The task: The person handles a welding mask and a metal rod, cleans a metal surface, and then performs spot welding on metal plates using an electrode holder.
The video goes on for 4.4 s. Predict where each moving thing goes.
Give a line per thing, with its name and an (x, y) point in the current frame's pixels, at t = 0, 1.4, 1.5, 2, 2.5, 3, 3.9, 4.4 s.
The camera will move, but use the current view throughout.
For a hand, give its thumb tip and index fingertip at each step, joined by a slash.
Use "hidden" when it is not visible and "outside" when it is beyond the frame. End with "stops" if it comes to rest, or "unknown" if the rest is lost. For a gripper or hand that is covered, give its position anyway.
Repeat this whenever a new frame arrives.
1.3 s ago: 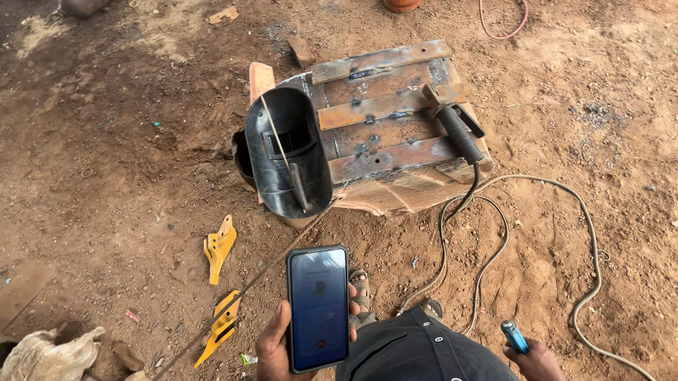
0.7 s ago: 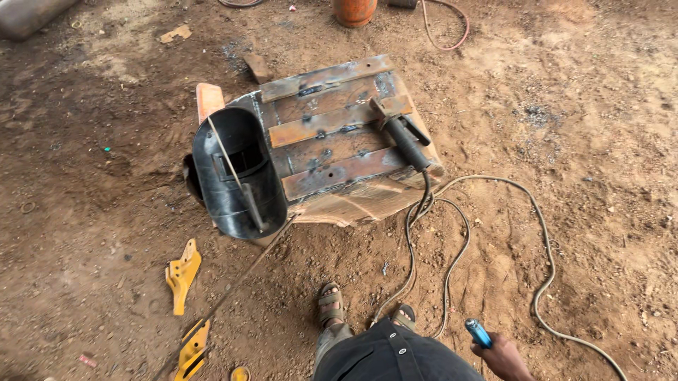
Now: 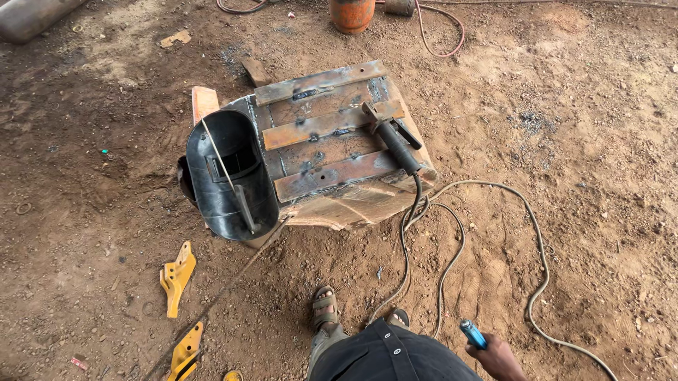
blue-handled screwdriver: (476, 338) (352, 235) (341, 224) (383, 219) (393, 179) (404, 168) (395, 162) (377, 168)
left hand: (156, 276)/(157, 229) (356, 242)/(356, 223) (350, 233)/(352, 225) (397, 233)/(411, 203) (422, 186)/(418, 183) (439, 170)/(426, 171) (431, 158)/(422, 161) (412, 167)/(405, 170)
right hand: (462, 344)/(470, 342) (354, 252)/(351, 210) (367, 247)/(375, 210) (458, 289)/(457, 276) (514, 301)/(515, 298) (506, 295)/(510, 290) (517, 302)/(520, 298) (516, 303)/(518, 300)

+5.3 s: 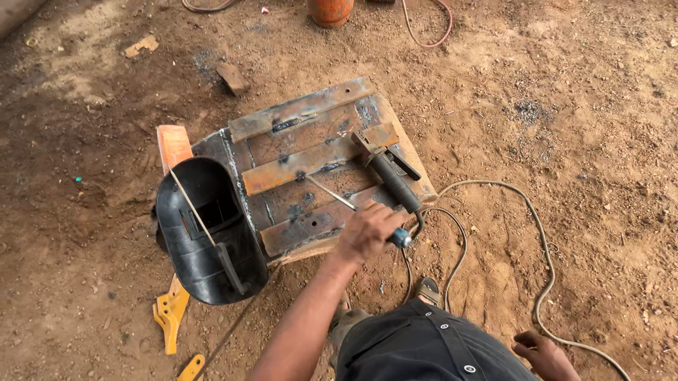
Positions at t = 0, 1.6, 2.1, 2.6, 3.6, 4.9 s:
blue-handled screwdriver: (371, 218) hidden hidden hidden (291, 211) (324, 227)
left hand: (411, 223)/(405, 221) (314, 274)/(307, 274) (314, 263)/(309, 262) (340, 288)/(335, 284) (302, 215)/(299, 210) (344, 231)/(338, 228)

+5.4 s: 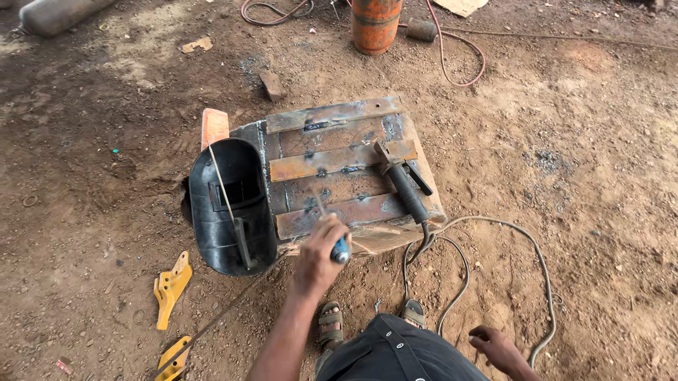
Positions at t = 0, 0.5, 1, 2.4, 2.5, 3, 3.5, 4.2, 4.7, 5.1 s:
blue-handled screwdriver: (333, 233) (357, 291) (317, 331) (301, 215) (302, 218) (299, 214) (350, 192) (350, 196) (348, 198) (345, 199)
left hand: (352, 239)/(348, 234) (368, 297)/(360, 289) (330, 340)/(311, 327) (268, 195)/(248, 183) (266, 194)/(248, 183) (269, 197)/(249, 184) (277, 196)/(256, 182) stops
right hand: (467, 336)/(467, 335) (473, 332)/(473, 333) (472, 328)/(471, 326) (300, 225)/(292, 207) (300, 227)/(291, 210) (303, 226)/(293, 197) (331, 197)/(345, 179) (332, 198)/(343, 190) (330, 201)/(341, 193) (327, 203)/(340, 194)

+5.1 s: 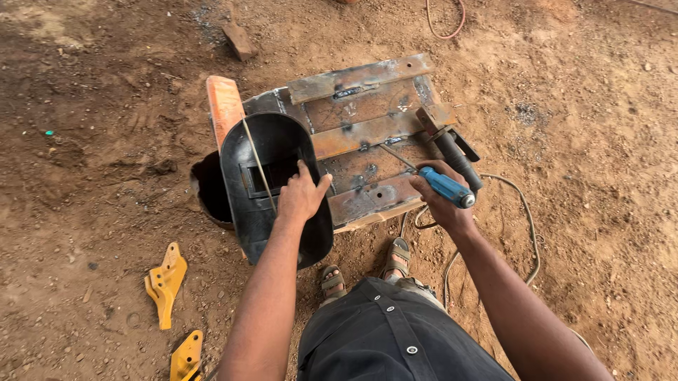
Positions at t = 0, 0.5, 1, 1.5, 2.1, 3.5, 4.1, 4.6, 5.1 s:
left hand: (328, 176)/(296, 162) (330, 176)/(298, 161) (331, 179)/(298, 162) (331, 180)/(299, 163) (342, 196)/(306, 178) (340, 212)/(308, 181) (340, 196)/(312, 183) (316, 180)/(304, 184) (315, 182)/(303, 188)

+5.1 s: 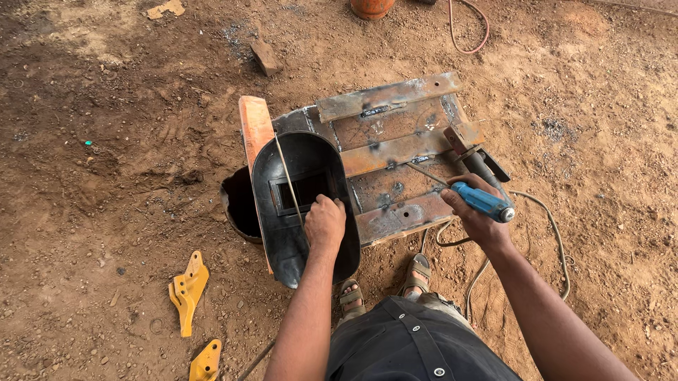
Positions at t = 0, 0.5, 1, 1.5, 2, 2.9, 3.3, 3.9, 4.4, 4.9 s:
blue-handled screwdriver: (460, 189) (462, 187) (463, 186) (464, 185) (465, 184) (472, 169) (476, 168) (477, 155) (480, 150) (476, 156)
right hand: (441, 193)/(448, 185) (445, 190)/(450, 184) (445, 191)/(452, 182) (447, 190)/(453, 180) (449, 190)/(454, 178) (458, 178)/(460, 168) (461, 175)/(462, 166) (466, 166)/(463, 157) (471, 160)/(465, 152) (466, 165)/(463, 156)

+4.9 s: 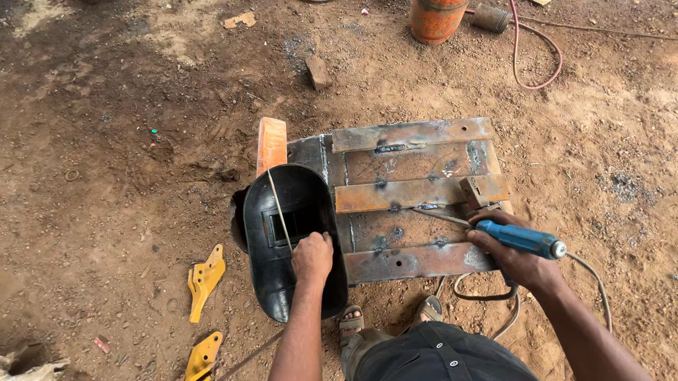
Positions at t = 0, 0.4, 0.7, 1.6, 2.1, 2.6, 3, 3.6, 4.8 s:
blue-handled screwdriver: (485, 228) (478, 244) (467, 262) (359, 257) (363, 249) (357, 262) (352, 262) (458, 299) outside
thin welding rod: (280, 212) (280, 212) (280, 212) (280, 212) (280, 212) (280, 212) (287, 229) (288, 242) (293, 263)
left hand: (328, 233)/(321, 246) (329, 233)/(324, 246) (334, 235)/(330, 247) (335, 235)/(334, 243) (334, 236)/(331, 242) (332, 238)/(330, 244) (332, 237)/(329, 241) (325, 241)/(324, 241) (319, 319)/(317, 315)
right hand: (470, 236)/(472, 223) (461, 253)/(471, 237) (452, 275)/(462, 253) (355, 275)/(355, 252) (357, 265)/(355, 247) (350, 274)/(346, 254) (348, 276)/(346, 256) (440, 314)/(447, 287) outside

